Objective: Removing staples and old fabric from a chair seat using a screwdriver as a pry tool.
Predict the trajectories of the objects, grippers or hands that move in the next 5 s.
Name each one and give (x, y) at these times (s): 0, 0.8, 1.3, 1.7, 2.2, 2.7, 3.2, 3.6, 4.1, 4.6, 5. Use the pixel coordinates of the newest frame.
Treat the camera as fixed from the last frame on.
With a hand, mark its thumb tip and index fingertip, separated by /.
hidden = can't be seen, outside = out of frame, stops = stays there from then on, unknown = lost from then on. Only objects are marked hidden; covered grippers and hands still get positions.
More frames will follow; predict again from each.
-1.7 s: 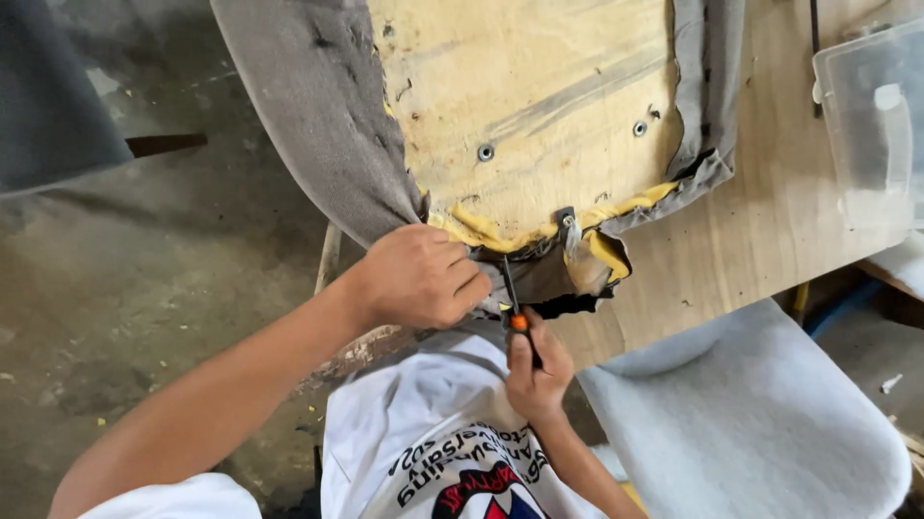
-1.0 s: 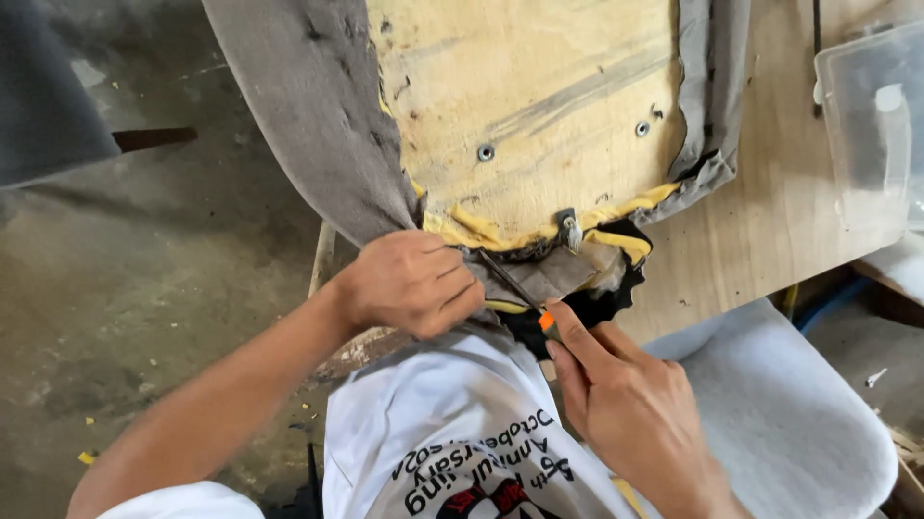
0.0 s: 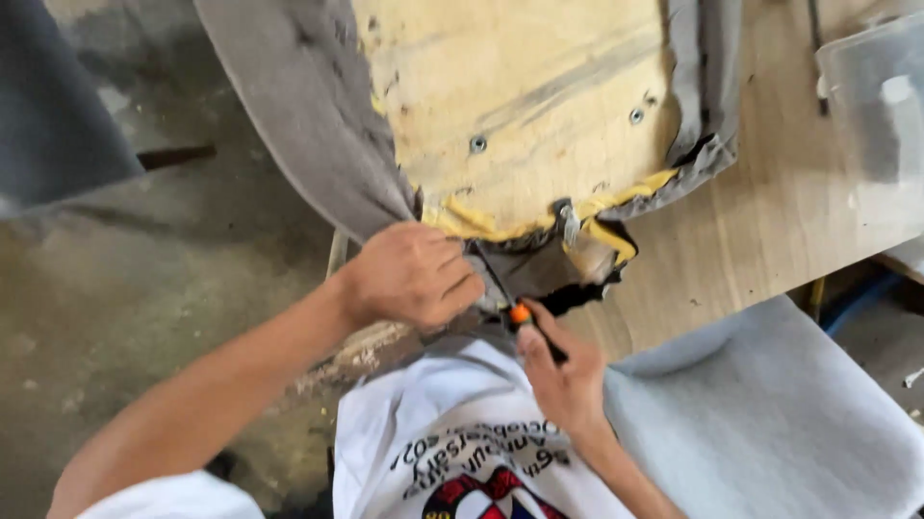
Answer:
orange and black screwdriver: (517, 310) (549, 324) (501, 303) (494, 305) (494, 313) (481, 313) (501, 309) (483, 310) (478, 307) (477, 308) (489, 307)
plywood chair seat with gray fabric and yellow foam: (502, 87) (499, 27) (483, 51) (479, 41) (489, 54) (494, 51) (490, 42) (488, 44) (499, 35) (504, 43) (510, 37)
left hand: (481, 270)/(454, 281) (441, 228)/(426, 245) (433, 233)/(393, 261) (443, 236)/(404, 265) (448, 240)/(405, 269) (449, 236)/(411, 264) (440, 228)/(408, 260) (440, 231)/(408, 262) (431, 227)/(410, 262) (420, 218)/(405, 258) (463, 298)/(431, 250)
right hand: (528, 327)/(514, 305) (570, 338)/(556, 320) (513, 338)/(517, 288) (497, 340)/(509, 295) (498, 341)/(507, 297) (485, 336)/(496, 302) (508, 347)/(517, 296) (489, 336)/(503, 295) (479, 337)/(489, 304) (485, 335)/(493, 303) (502, 328)/(502, 304)

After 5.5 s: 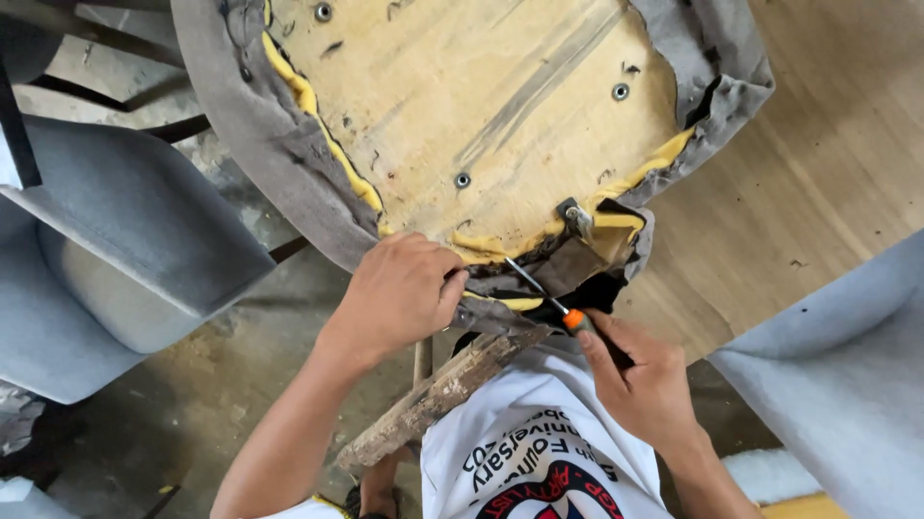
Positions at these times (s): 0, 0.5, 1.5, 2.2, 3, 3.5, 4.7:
orange and black screwdriver: (569, 316) (541, 326) (522, 323) (536, 323) (532, 323) (533, 313) (578, 323)
left hand: (462, 273)/(449, 282) (431, 283)/(441, 285) (415, 313)/(427, 308) (448, 277)/(430, 298) (452, 280)/(427, 306) (450, 280)/(428, 305) (506, 259)/(495, 252)
right hand: (585, 336)/(584, 311) (557, 356)/(556, 313) (534, 324)/(525, 351) (554, 351)/(558, 320) (550, 352)/(555, 321) (543, 341)/(559, 342) (583, 345)/(579, 359)

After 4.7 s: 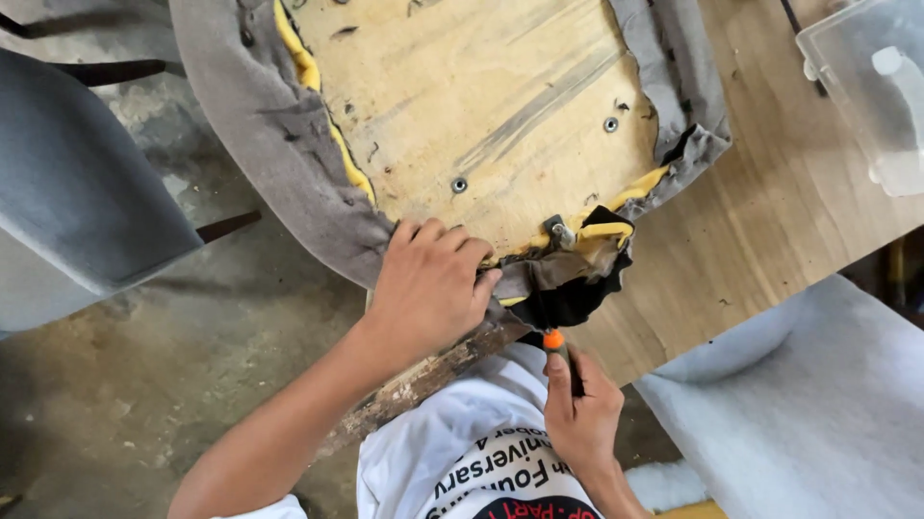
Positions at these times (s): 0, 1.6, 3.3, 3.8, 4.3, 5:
orange and black screwdriver: (553, 340) (552, 375) (438, 253) (454, 268) (461, 263) (405, 286)
plywood chair seat with gray fabric and yellow foam: (465, 101) (453, 76) (453, 76) (453, 76) (453, 76) (461, 50)
left hand: (498, 273)/(486, 265) (395, 327)/(314, 297) unknown
right hand: (558, 361)/(550, 374) (549, 386)/(539, 414) (415, 262)/(435, 284) (421, 269)/(442, 288) (416, 272)/(441, 275) (356, 323)/(385, 284)

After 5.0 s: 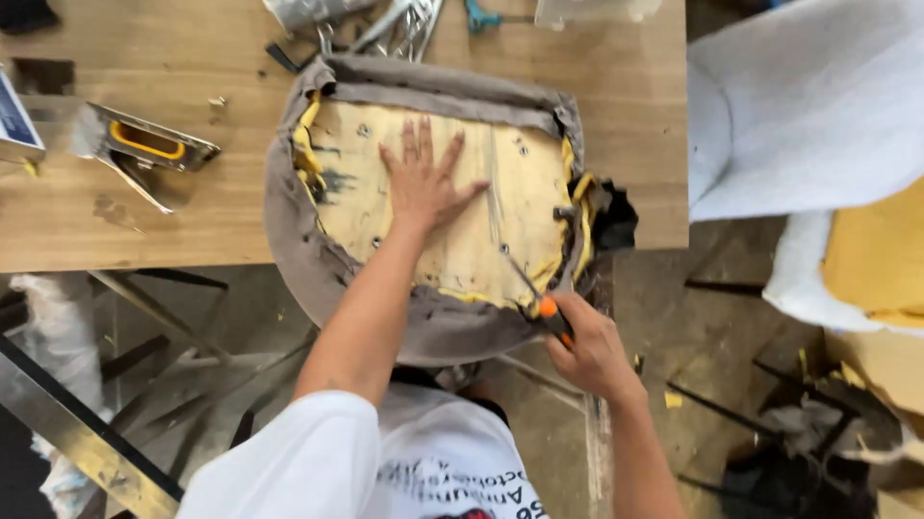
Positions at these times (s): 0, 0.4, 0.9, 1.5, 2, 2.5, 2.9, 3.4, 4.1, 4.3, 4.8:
orange and black screwdriver: (544, 303) (518, 350) (556, 326) (567, 306) (578, 295) (558, 327) (567, 344) (558, 345) (554, 353) (548, 359) (543, 363)
plywood chair seat with gray fabric and yellow foam: (430, 199) (429, 205) (423, 216) (427, 200) (429, 210) (426, 217) (425, 224) stops
left hand: (488, 187)/(463, 142) (491, 182)/(461, 131) (488, 178)/(458, 128) (506, 314)/(506, 301) (504, 307)/(507, 307) (509, 327)/(514, 319) (508, 322)/(511, 321) (505, 326)/(505, 324) (496, 312)/(490, 329) (498, 314)/(492, 330) (494, 319)/(486, 343)
right hand: (547, 342)/(537, 312) (523, 369)/(522, 356) (525, 320)/(535, 316) (530, 316)/(537, 314) (534, 314)/(547, 312) (573, 342)/(559, 314) (585, 359)/(564, 324) (576, 358)/(555, 325) (568, 361)/(554, 333) (561, 369)/(552, 340) (549, 377)/(545, 346)

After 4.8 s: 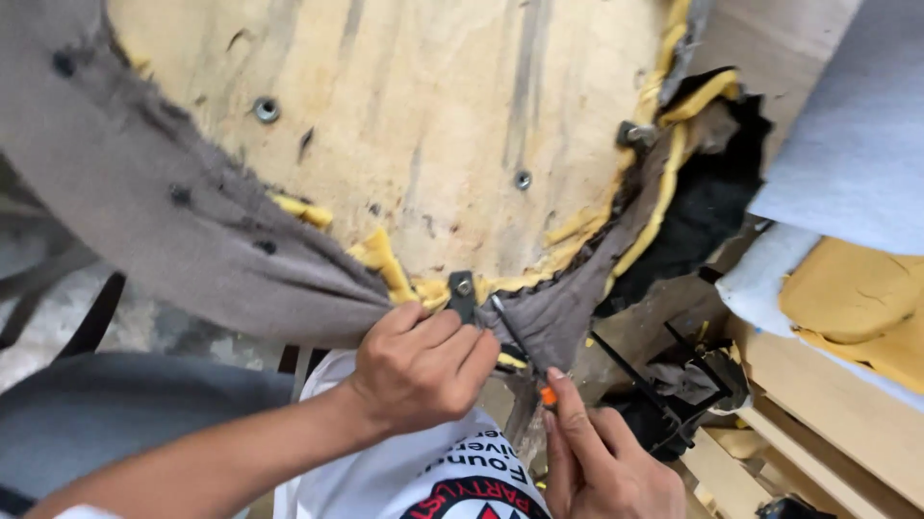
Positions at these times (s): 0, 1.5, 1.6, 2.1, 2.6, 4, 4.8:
orange and black screwdriver: (546, 391) (572, 398) (563, 396) (562, 400) (554, 385) (568, 368) (565, 374)
left hand: (494, 326)/(467, 359) (480, 323)/(495, 304) (477, 317)/(487, 304) (479, 306)/(470, 317) (486, 316)/(478, 321) (483, 315)/(481, 318) (487, 319)/(477, 329)
right hand: (550, 414)/(556, 365) (583, 422)/(586, 379) (572, 415)/(579, 378) (571, 423)/(570, 379) (559, 401)/(547, 375) (583, 383)/(583, 341) (580, 371)/(546, 379)

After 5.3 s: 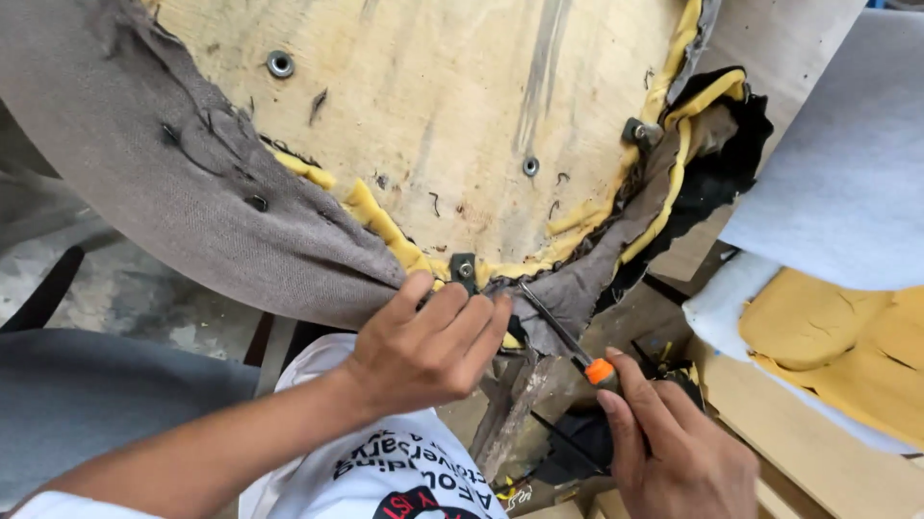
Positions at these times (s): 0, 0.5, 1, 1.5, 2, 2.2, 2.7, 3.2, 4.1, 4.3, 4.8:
orange and black screwdriver: (595, 368) (602, 359) (594, 356) (566, 377) (549, 364) (558, 372) (615, 364) (609, 346) (565, 368) (548, 346) (616, 366)
plywood chair seat with gray fabric and yellow foam: (413, 78) (410, 83) (402, 85) (417, 92) (438, 83) (439, 93) (422, 72) (409, 78) (427, 73) (431, 54) (440, 58)
left hand: (507, 303)/(500, 301) (507, 305)/(483, 333) (503, 309)/(497, 307) (510, 317)/(506, 314) (520, 330)/(518, 326) (523, 331)/(520, 326) (507, 333)/(521, 315) (512, 320)/(503, 328) (526, 330)/(506, 338) (515, 335)/(534, 327) (507, 290)/(519, 293)
right hand: (611, 386)/(612, 347) (607, 372)/(618, 334) (595, 375)/(613, 335) (560, 391)/(579, 360) (546, 387)/(551, 364) (556, 390)/(556, 361) (613, 391)/(637, 350) (614, 383)/(631, 330) (565, 370)/(556, 406) (555, 360)/(540, 391) (626, 395)/(634, 350)

